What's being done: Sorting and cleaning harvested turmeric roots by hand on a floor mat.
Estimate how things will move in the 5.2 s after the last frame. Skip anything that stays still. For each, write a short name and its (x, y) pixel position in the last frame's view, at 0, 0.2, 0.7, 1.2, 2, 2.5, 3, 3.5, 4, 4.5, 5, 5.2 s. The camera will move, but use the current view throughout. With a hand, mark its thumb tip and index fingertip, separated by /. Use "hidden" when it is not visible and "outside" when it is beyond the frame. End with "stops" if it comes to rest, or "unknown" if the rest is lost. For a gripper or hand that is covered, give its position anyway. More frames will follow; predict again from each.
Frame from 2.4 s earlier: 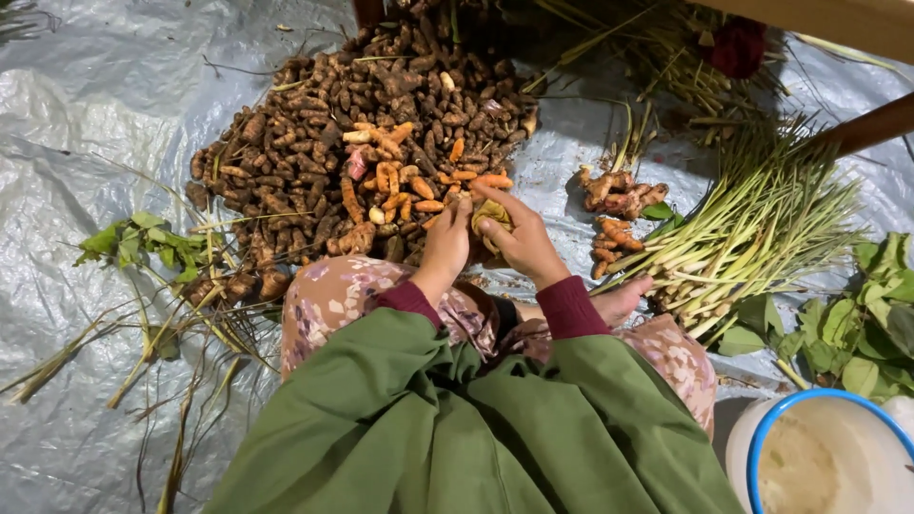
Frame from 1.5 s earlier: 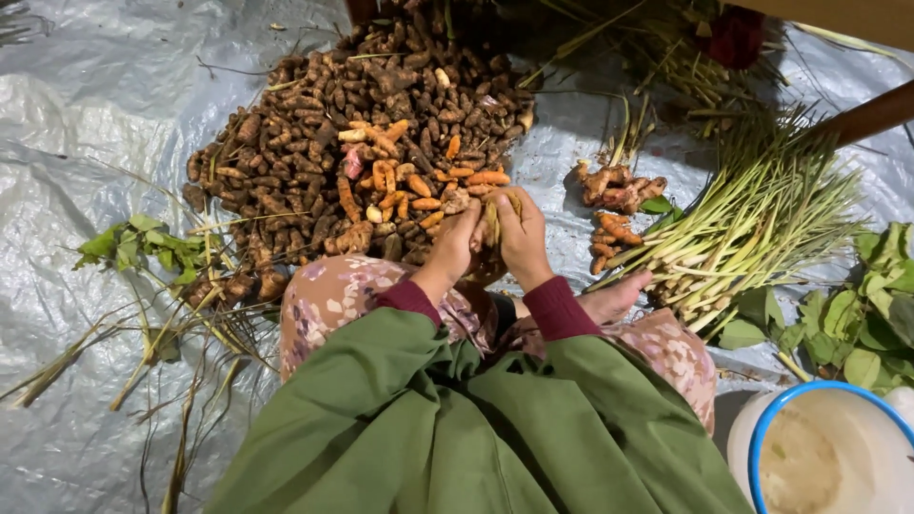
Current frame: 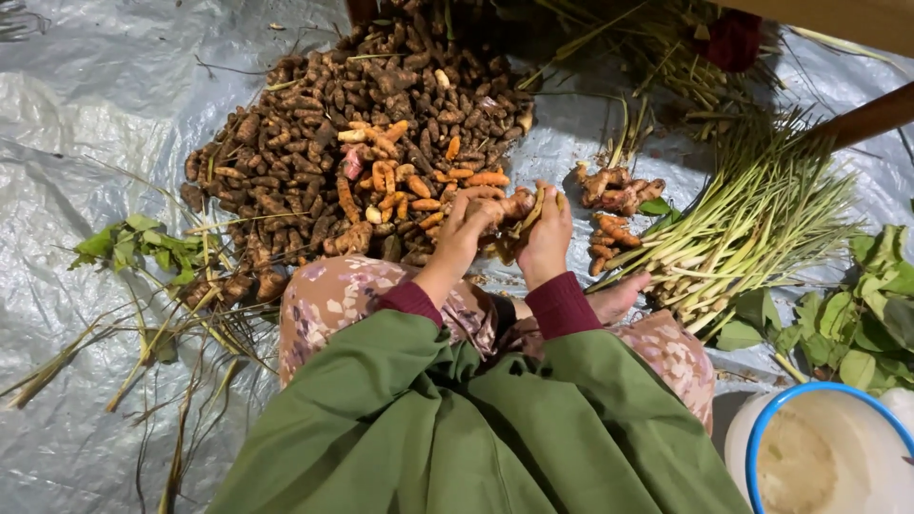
yellow-brown wiping cloth: (526, 221) (516, 222) (487, 239) (497, 216) (507, 214) (500, 232) (513, 243) (485, 244) (529, 259) (546, 247) (618, 233) (612, 235)
plump brown ginger root: (503, 208) (485, 210) (460, 228) (466, 231) (483, 232) (484, 197) (505, 212) (498, 223) (491, 234) (512, 202) (661, 209) (657, 210)
left hand: (498, 211)/(497, 193) (503, 219)/(488, 199) (453, 200)/(448, 194) (425, 171)/(467, 171) (491, 215)/(499, 251) (466, 196)/(469, 202) (491, 206)/(486, 196) (489, 205)/(490, 218) (491, 225)/(495, 216) (485, 184)/(482, 170) (340, 160)/(336, 152) (373, 169)/(350, 158)
right hand: (558, 187)/(545, 182) (522, 179)/(521, 176) (466, 213)/(467, 210) (472, 206)/(477, 203) (490, 200)/(496, 186) (503, 193)/(498, 175) (536, 179)/(522, 182) (493, 202)/(486, 176) (522, 203)/(513, 216) (535, 213)/(543, 186) (670, 204)/(677, 213) (644, 202)/(651, 211)

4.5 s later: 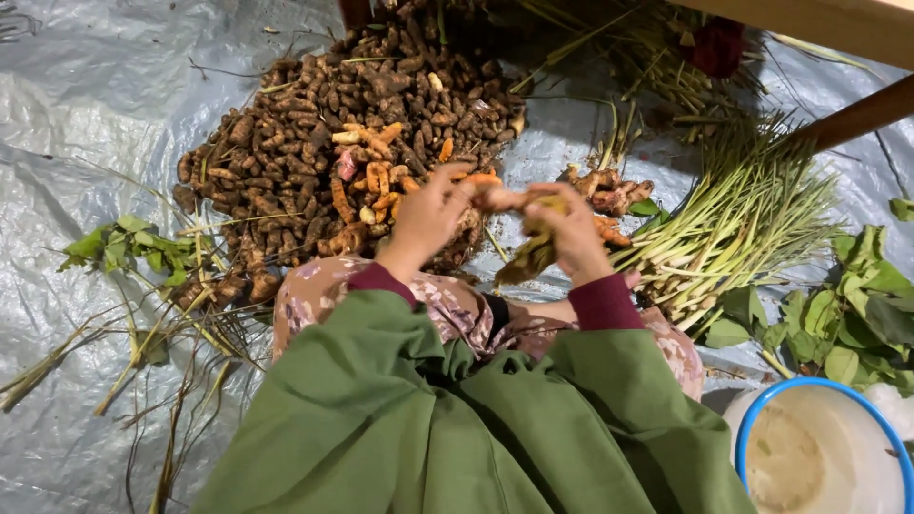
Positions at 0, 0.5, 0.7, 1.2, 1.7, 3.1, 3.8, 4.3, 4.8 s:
yellow-brown wiping cloth: (534, 243) (605, 229) (599, 232) (602, 194) (469, 233) (479, 238) (506, 224) (492, 250) (469, 218)
plump brown ginger root: (500, 198) (646, 205) (642, 206) (639, 208) (632, 213) stops
pink-red ginger root: (346, 163) (346, 163) (344, 149) (340, 131) hidden (464, 211) (476, 215) (473, 213) (453, 230)
left hand: (473, 180)/(470, 167) (326, 158)/(322, 151) (360, 167)/(337, 156) (368, 132)/(384, 150) (454, 218)/(458, 242) (452, 196)/(477, 182) (490, 227)/(455, 176) (493, 227)/(464, 185) (447, 196)/(466, 206)
right hand: (523, 209)/(531, 182) (655, 200)/(662, 209) (630, 198)/(637, 207) (653, 164)/(641, 170) (477, 213)/(461, 198) (485, 209)/(483, 176) (530, 180)/(512, 179) (513, 191)/(500, 210) (476, 207)/(468, 173)

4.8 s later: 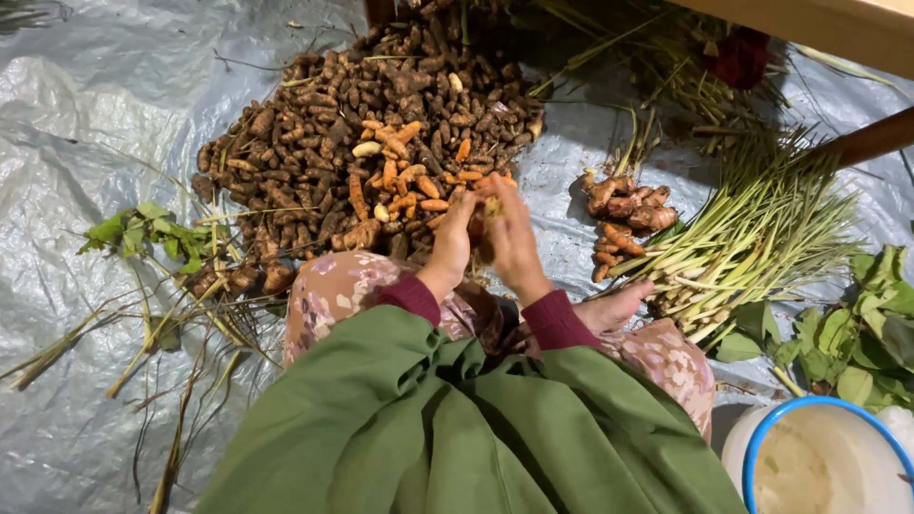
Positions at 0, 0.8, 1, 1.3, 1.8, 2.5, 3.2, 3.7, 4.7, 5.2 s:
yellow-brown wiping cloth: (490, 217) (499, 237) (495, 243) (505, 244) (519, 233) (518, 239) (513, 242) (492, 227) (528, 260) (605, 224)
pink-red ginger root: (478, 226) (479, 233) (484, 241) (489, 230) (486, 212) (496, 231) (498, 218) (475, 220) (502, 220) (609, 187)
left hand: (469, 194)/(488, 206) (455, 187)/(475, 221) (481, 203)/(481, 232) (505, 220)/(487, 218) (468, 195)/(489, 200) (476, 192)/(488, 199) (532, 230)/(492, 204) (470, 207)/(463, 194) (500, 230)/(505, 186) (450, 181)/(434, 149)
right hand: (498, 207)/(491, 173) (496, 210)/(478, 191) (497, 207)/(488, 212) (518, 197)/(511, 203) (575, 195)/(545, 185) (549, 191)/(528, 195) (545, 194)/(523, 204) (486, 222)/(485, 188) (514, 211)/(514, 224) (637, 173)/(655, 173)

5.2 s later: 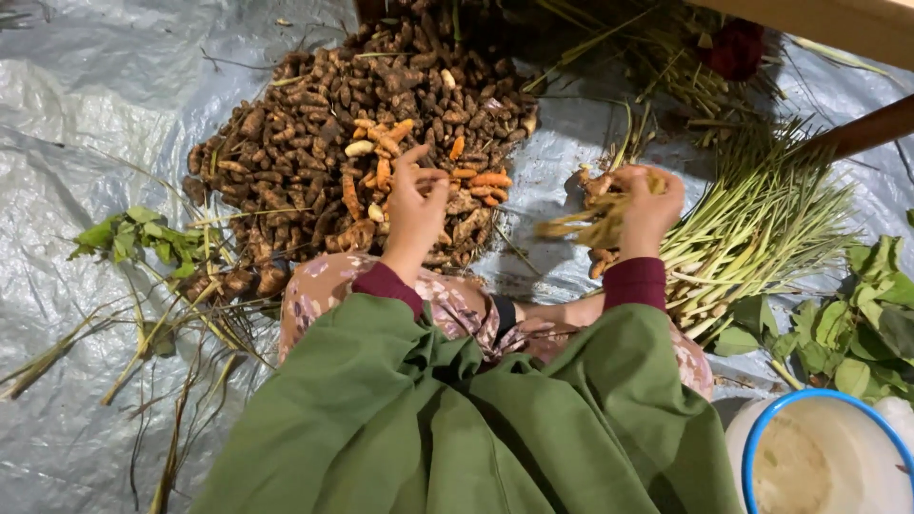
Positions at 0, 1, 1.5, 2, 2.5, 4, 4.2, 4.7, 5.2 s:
yellow-brown wiping cloth: (600, 221) (628, 202) (541, 202) (517, 230) (513, 214) (526, 217) (520, 213) (533, 228) (582, 195)
pink-red ginger root: (603, 184) (623, 176) stops
large knobbly tan ginger root: (470, 226) (478, 217) (486, 212) (502, 218) (499, 231) (483, 194) (485, 195) (509, 231) (450, 183)
left hand: (444, 180)/(427, 149) (470, 230)/(461, 211) (471, 203)/(481, 213) (505, 207)/(503, 200) (510, 215)/(495, 196) (479, 188)/(474, 181) (486, 197)/(485, 188) (504, 228)/(510, 207) (436, 164)/(450, 178)
right hand: (630, 170)/(649, 169) (670, 141)/(669, 156) (548, 177)/(547, 173) (532, 187)/(522, 191) (499, 209)/(508, 193) (574, 182)/(542, 174) (560, 180)/(537, 156) (559, 180)/(555, 175) (641, 173)/(614, 163)

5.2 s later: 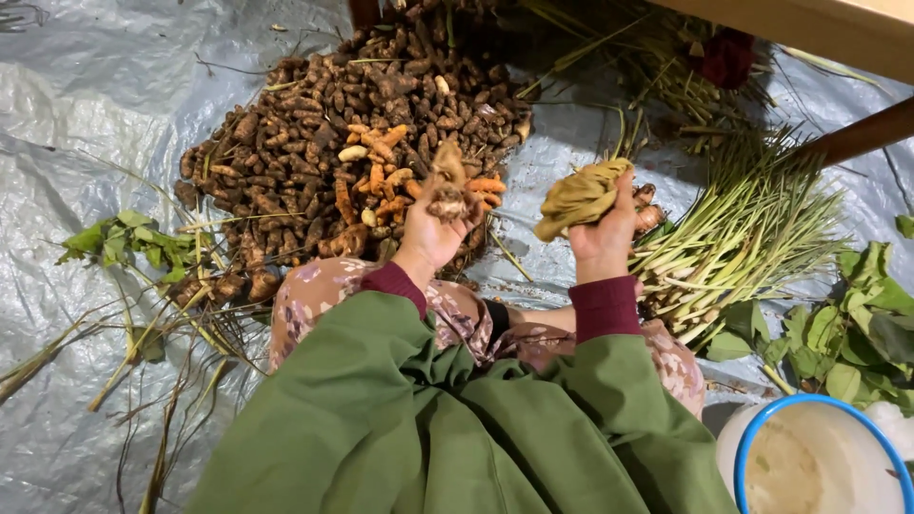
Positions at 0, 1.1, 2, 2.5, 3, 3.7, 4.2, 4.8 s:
yellow-brown wiping cloth: (578, 197) (566, 199) (500, 216) (492, 231) (472, 211) (564, 228) (723, 207) (671, 211)
large knobbly tan ginger root: (448, 186) (495, 210) (474, 209) (481, 225) (509, 209) (558, 181) (762, 154) (643, 198)
left hand: (434, 167)/(448, 181) (510, 229)/(482, 158) (466, 171)/(450, 151) (485, 208)/(487, 240) (463, 187)/(471, 181) (494, 202)/(485, 175) (442, 181)/(439, 158) (395, 174)/(401, 162)
right hand: (635, 175)/(609, 166) (635, 173)/(582, 145) (509, 203)/(506, 178) (499, 197)/(502, 204) (493, 199)/(482, 206) (576, 176)/(571, 173) (753, 178)/(769, 180) (683, 191)/(710, 177)

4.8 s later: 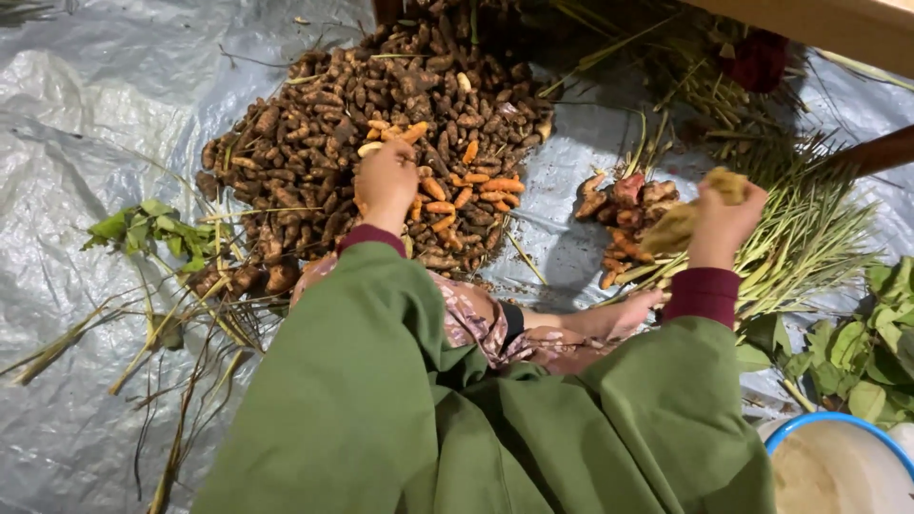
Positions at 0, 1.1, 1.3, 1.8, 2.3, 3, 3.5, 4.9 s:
yellow-brown wiping cloth: (691, 214) (529, 224) (524, 256) (505, 231) (521, 241) (518, 224) (532, 227) (519, 225)
slim branched orange-tan root: (394, 151) (508, 226) (515, 224) (506, 222) (496, 220) stops
left hand: (407, 167)/(413, 155) (516, 239)/(509, 225) (517, 234)/(516, 213) (487, 207)/(499, 203) (457, 197)/(494, 205) (506, 210)/(519, 221) (486, 196)/(492, 231) (491, 200)/(505, 192)
right hand: (704, 194)/(734, 181) (546, 202)/(544, 200) (557, 201)/(541, 203) (499, 223)/(501, 198) (556, 195)/(536, 196) (509, 210)/(509, 197) (548, 192)/(539, 173) (513, 206)/(507, 217)

